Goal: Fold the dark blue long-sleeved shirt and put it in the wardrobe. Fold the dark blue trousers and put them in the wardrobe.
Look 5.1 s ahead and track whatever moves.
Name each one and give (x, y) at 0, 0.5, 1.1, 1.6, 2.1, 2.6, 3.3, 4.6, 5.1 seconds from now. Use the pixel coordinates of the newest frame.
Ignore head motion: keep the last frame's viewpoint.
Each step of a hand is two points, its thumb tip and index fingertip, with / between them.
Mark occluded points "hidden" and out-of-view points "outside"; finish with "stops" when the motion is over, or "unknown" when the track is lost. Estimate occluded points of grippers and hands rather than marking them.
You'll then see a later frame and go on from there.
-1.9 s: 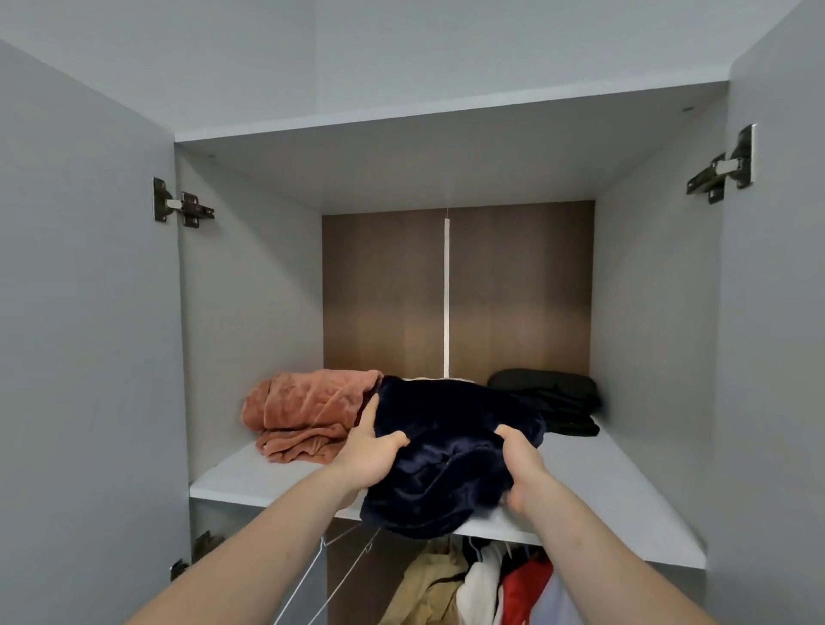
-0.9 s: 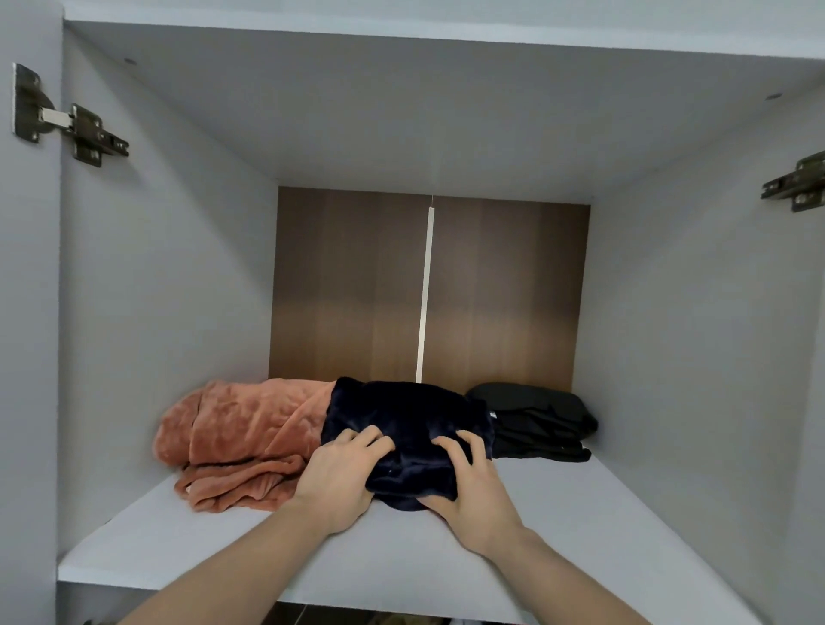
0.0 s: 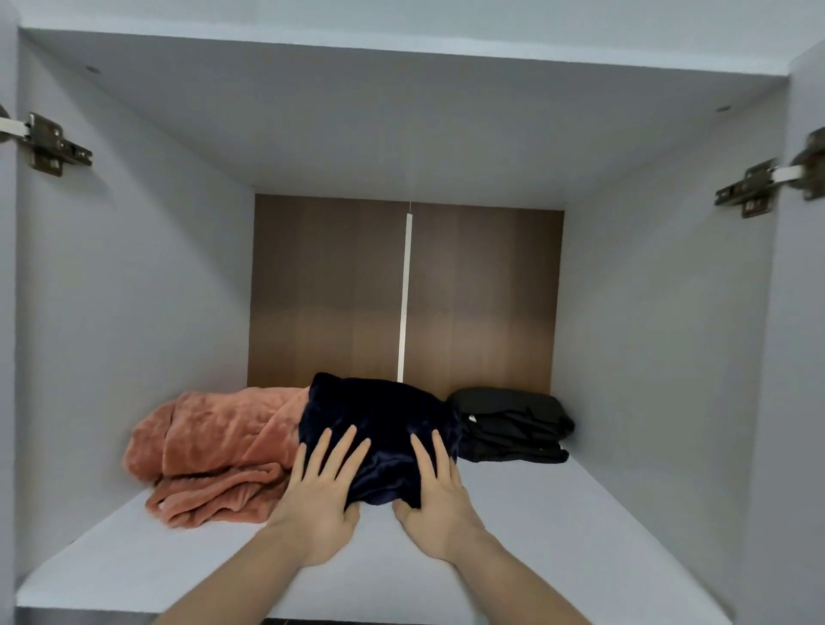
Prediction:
left hand: (353, 496)/(362, 434) (350, 493)/(348, 432) (331, 525)/(304, 451) outside/(228, 606) unknown
right hand: (399, 497)/(415, 433) (404, 488)/(420, 426) (403, 523)/(394, 475) (355, 566)/(345, 556) unknown

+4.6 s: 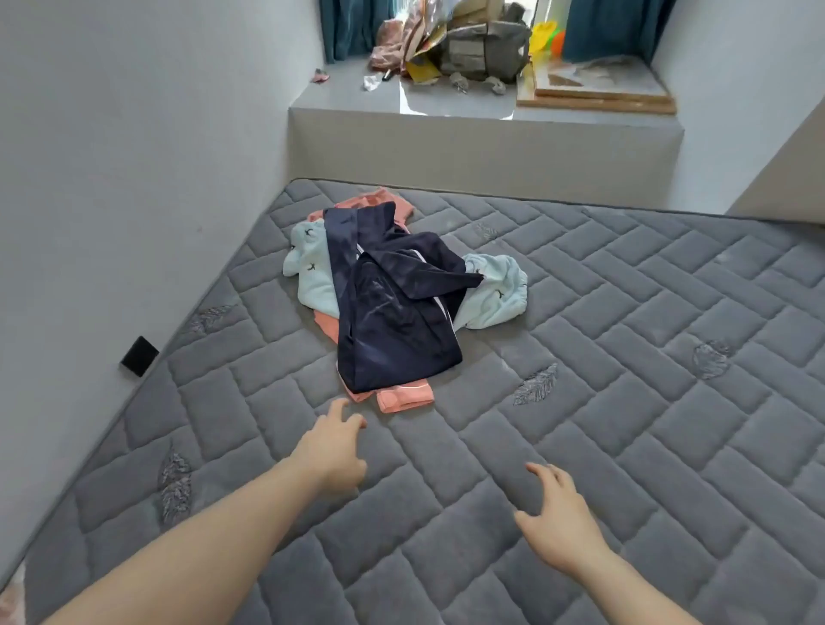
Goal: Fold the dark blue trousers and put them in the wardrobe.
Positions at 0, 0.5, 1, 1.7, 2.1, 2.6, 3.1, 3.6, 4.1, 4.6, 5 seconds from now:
dark blue trousers with white side stripes: (389, 316) (398, 326) (413, 340) hidden hidden hidden hidden hidden hidden hidden hidden
left hand: (359, 459)/(362, 423) (381, 409)/(373, 379) (401, 369)/(414, 369) unknown
right hand: (519, 513)/(526, 465) (471, 558)/(509, 488) (488, 559)/(515, 502) unknown

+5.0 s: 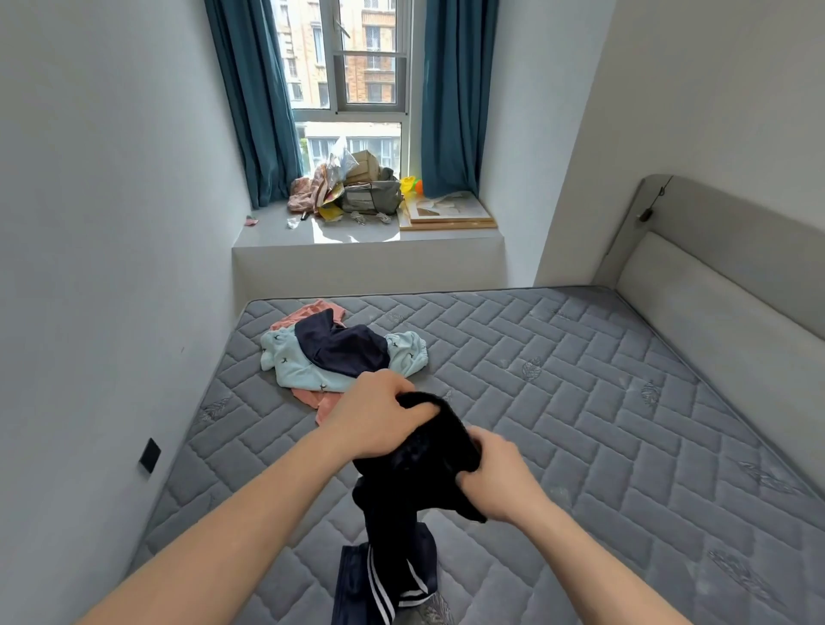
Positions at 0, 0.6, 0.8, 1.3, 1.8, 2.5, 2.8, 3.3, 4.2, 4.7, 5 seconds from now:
dark blue trousers with white side stripes: (406, 483) (447, 475) (473, 446) (501, 222) (540, 165) (475, 513) (474, 521) (493, 188) (468, 409) (452, 535) (452, 554)
left hand: (437, 404)/(400, 420) (394, 405)/(377, 415) (417, 360)/(402, 371) (464, 56)/(450, 68) (481, 46)/(468, 53) (424, 530)/(409, 534) (416, 485)/(400, 485) (446, 40)/(434, 50) (435, 441)/(422, 443) outside outside
right hand: (465, 477)/(451, 458) (540, 434)/(538, 443) (545, 382)/(556, 393) (631, 77)/(631, 95) (650, 70)/(646, 79) (552, 557)/(556, 565) (544, 516)/(550, 523) (599, 85)/(581, 83) (549, 442)/(541, 434) outside outside

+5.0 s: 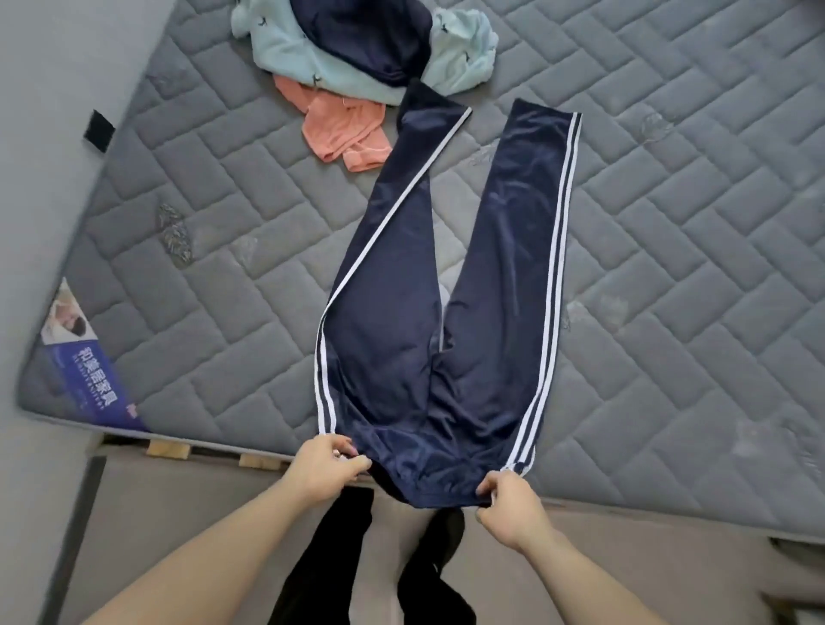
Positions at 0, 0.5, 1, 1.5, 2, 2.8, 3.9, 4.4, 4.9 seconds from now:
dark blue trousers with white side stripes: (438, 341) (453, 350) (493, 329) (487, 317) (497, 310) (513, 263) (517, 245) (518, 243) (509, 240)
left hand: (369, 465)/(357, 469) (413, 460)/(398, 427) (475, 498)/(486, 483) (410, 354)/(414, 334) (418, 292)/(403, 254) (456, 257)/(404, 201) (459, 263)/(401, 204) (457, 262)/(402, 201) (459, 228)/(414, 209)
right hand: (484, 513)/(477, 500) (499, 522)/(497, 497) (530, 515)/(527, 496) (494, 378)/(500, 379) (518, 367)/(538, 356) (534, 252)/(542, 244) (547, 171)/(560, 185) (539, 189)/(567, 169) (534, 205)/(557, 187)

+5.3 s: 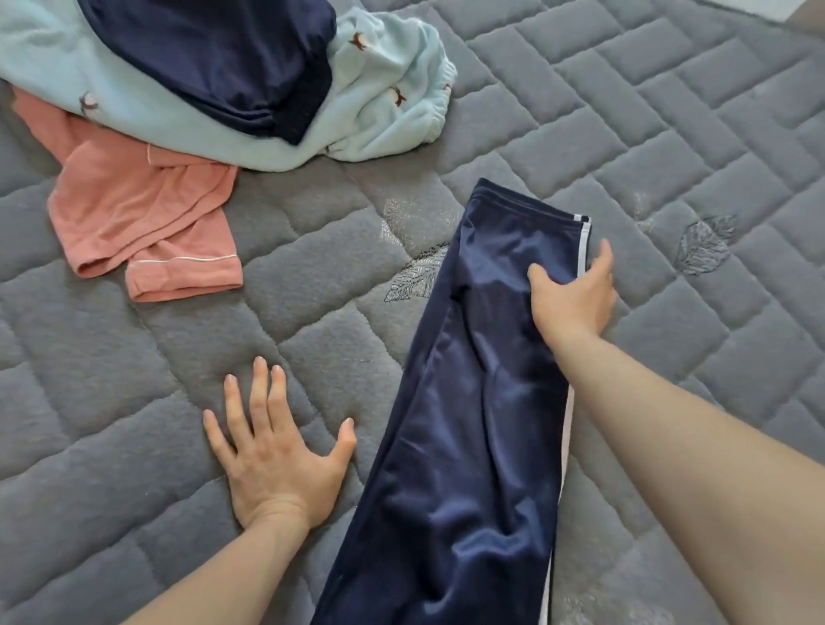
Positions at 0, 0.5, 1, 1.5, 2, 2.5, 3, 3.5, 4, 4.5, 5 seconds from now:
dark blue trousers with white side stripes: (477, 419) (473, 461) outside outside (437, 602) (435, 596) outside outside outside outside outside
left hand: (344, 420)/(266, 370) (345, 417)/(269, 373) (321, 492)/(295, 411) (424, 579)/(420, 468) (425, 476)/(429, 358) (426, 476)/(420, 389) (428, 453)/(431, 433) outside (375, 614)/(400, 527) (388, 521)/(397, 497) outside
right hand: (537, 266)/(601, 245) (527, 251)/(537, 250) outside outside/(569, 556) (515, 473)/(555, 460) (518, 470)/(528, 460) (620, 490)/(630, 486) outside outside/(584, 582) (531, 558)/(548, 522) outside

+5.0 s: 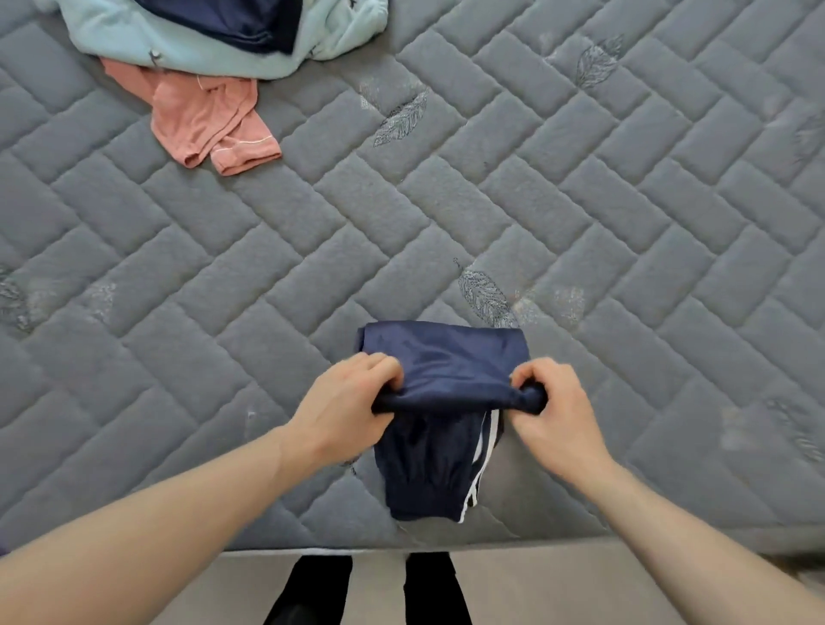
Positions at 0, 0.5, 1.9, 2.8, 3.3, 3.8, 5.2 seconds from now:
dark blue trousers with white side stripes: (441, 406) (438, 438) (448, 432) (467, 464) outside hidden hidden
left hand: (380, 408)/(392, 391) (386, 474)/(376, 447) (423, 399)/(417, 394) (428, 473)/(449, 417) unknown
right hand: (524, 418)/(516, 392) (483, 487)/(497, 463) (478, 467)/(484, 462) (512, 474)/(516, 453) outside unknown

